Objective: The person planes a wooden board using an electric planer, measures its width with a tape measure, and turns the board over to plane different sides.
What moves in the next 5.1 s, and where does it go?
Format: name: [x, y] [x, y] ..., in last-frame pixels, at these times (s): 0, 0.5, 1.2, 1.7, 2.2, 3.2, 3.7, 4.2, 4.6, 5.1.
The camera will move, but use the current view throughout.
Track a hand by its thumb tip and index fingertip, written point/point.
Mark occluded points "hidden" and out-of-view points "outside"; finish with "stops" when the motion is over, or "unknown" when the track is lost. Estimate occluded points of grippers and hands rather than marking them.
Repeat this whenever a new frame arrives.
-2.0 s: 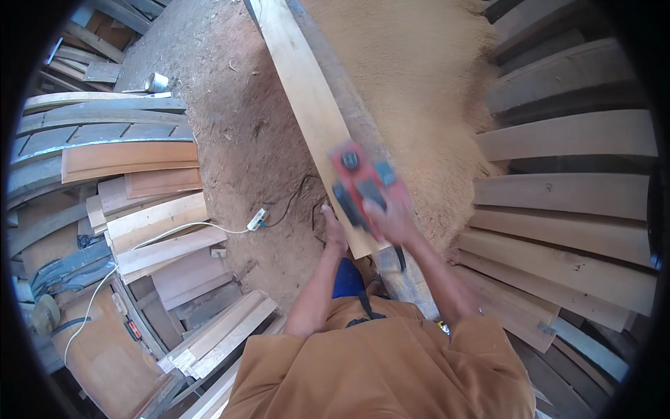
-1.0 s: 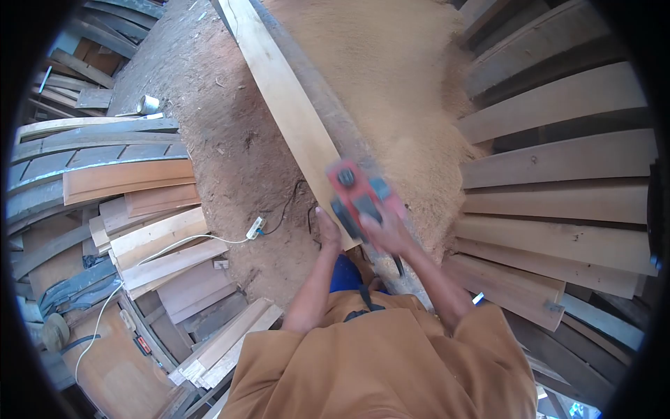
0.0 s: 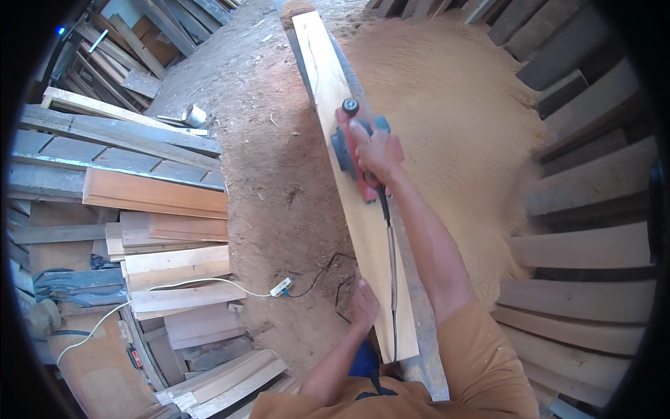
red electric planer: [361, 150] [350, 123] [358, 254] [363, 239] outside outside outside outside outside outside
long pale wooden board: [354, 180] [344, 170] [347, 179] [347, 179] [374, 246] [356, 267] [353, 263] [362, 273] [346, 259] [348, 238]
left hand: [361, 281]/[364, 280] [363, 284]/[365, 281] [345, 321]/[351, 319] [342, 308]/[346, 306] [395, 330]/[389, 320] [345, 363]/[324, 351] [342, 363]/[338, 344] [379, 369]/[377, 340] [360, 363]/[332, 337] [339, 350]/[335, 341]
right hand: [352, 122]/[360, 147] [347, 103]/[352, 122] [355, 255]/[363, 246] [365, 207]/[367, 218] [445, 386]/[446, 383] [433, 391]/[435, 392] [438, 388]/[449, 374] [426, 386]/[435, 373] [416, 384]/[426, 371] [436, 394]/[450, 379]

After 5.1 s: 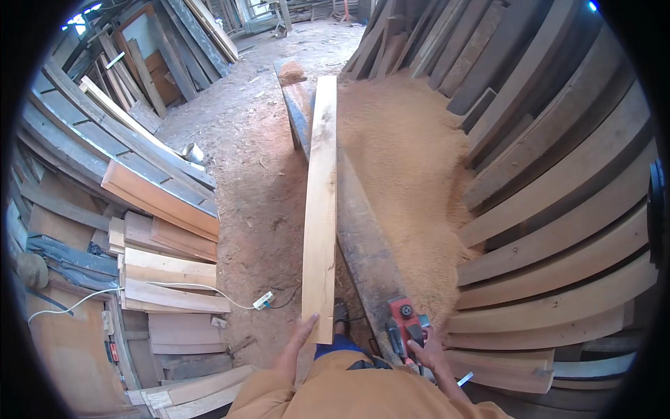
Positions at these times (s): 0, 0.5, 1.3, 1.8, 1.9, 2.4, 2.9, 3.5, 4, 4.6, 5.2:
red electric planer: [408, 330] [411, 331] [419, 341] [420, 341] [420, 341] [422, 346] [420, 335] stops
long pale wooden board: [321, 204] [337, 206] [337, 208] [320, 209] [324, 208] [340, 199] [347, 195] [345, 189] [342, 187] [320, 190] [332, 183]
left hand: [317, 315]/[313, 314] [359, 314]/[351, 316] [363, 320]/[358, 320] [328, 319]/[327, 321] [339, 318]/[337, 320] [355, 283]/[358, 286] [357, 301]/[354, 301] [352, 304]/[354, 305] [359, 292]/[349, 290] [313, 318]/[294, 307] [256, 284]/[237, 268]
right hand: [411, 344]/[421, 333] [411, 352]/[415, 344] [417, 366]/[422, 362] [418, 367]/[423, 363] [418, 366]/[423, 362] [419, 372]/[421, 369] [424, 327]/[437, 313] [371, 308]/[398, 275] [369, 311]/[396, 279] [358, 321]/[361, 314] [406, 288]/[410, 284]

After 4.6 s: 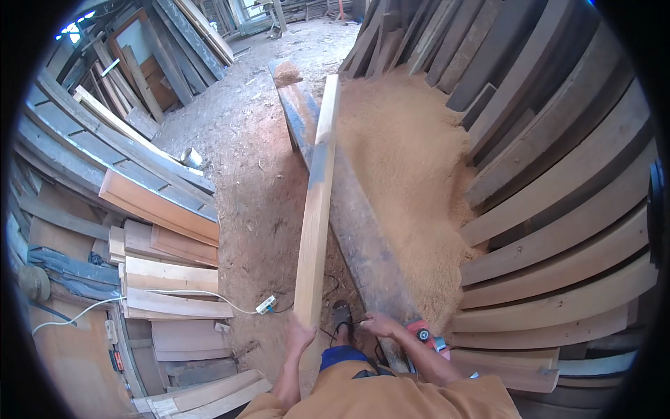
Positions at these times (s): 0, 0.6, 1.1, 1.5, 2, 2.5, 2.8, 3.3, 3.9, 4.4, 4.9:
long pale wooden board: [318, 194] [331, 186] [346, 187] [348, 195] [345, 197] [354, 200] [358, 201] [361, 208] [348, 202] [360, 194] [367, 199]
left hand: [315, 325]/[296, 314] [257, 291]/[237, 276] [258, 243]/[236, 222] [273, 227]/[259, 200] [309, 216]/[302, 188] [306, 215]/[302, 186] [300, 218]/[298, 190] [296, 209]/[294, 185] [373, 226]/[368, 230] [378, 232]/[357, 227] [385, 224]/[370, 218]
right hand: [361, 326]/[364, 319] [410, 292]/[413, 287] [418, 280]/[424, 280] [434, 253]/[447, 242] [472, 211]/[485, 183] [469, 217]/[480, 190] [467, 204]/[470, 182] [464, 217]/[464, 200] [428, 291]/[442, 277] [435, 271]/[448, 264] [444, 271]/[441, 278]

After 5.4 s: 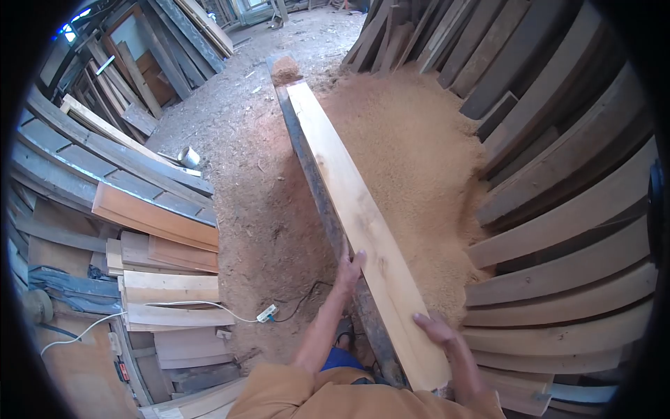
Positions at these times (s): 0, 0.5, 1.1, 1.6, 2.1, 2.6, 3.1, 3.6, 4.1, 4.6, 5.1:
long pale wooden board: [361, 220] [346, 230] [359, 232] [350, 225] [352, 222] [352, 222] [354, 218] [352, 220] [333, 237] [340, 222] [342, 221]
left hand: [364, 253]/[348, 239] [367, 328]/[368, 320] [364, 333]/[355, 326] [344, 351]/[344, 350] [342, 345]/[343, 342] [342, 352]/[340, 349] [338, 348]/[337, 345] [347, 350]/[344, 347] [339, 345]/[342, 344] [359, 355]/[354, 336] [366, 357]/[357, 333]
right hand: [415, 314]/[412, 317] [382, 302]/[376, 298] [405, 324]/[419, 311] [379, 341]/[404, 306] [383, 341]/[406, 305] [389, 324]/[413, 294] [383, 333]/[408, 298] [383, 333]/[409, 299] [346, 357]/[370, 325] [341, 337]/[366, 322] [347, 339]/[365, 326]

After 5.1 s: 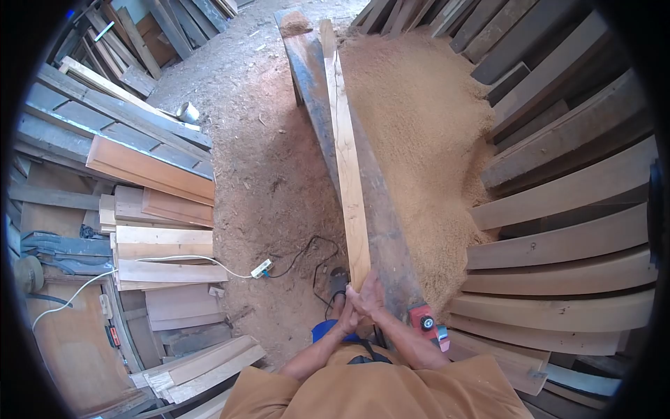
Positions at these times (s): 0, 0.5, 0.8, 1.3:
long pale wooden board: [349, 162] [350, 176] [345, 192] [341, 181]
left hand: [367, 312]/[358, 285] [346, 308]/[333, 289] [328, 315]/[326, 304] [336, 315]/[330, 307]
right hand: [348, 289]/[368, 276] [351, 296]/[363, 281] [333, 311]/[337, 305] [343, 311]/[354, 311]

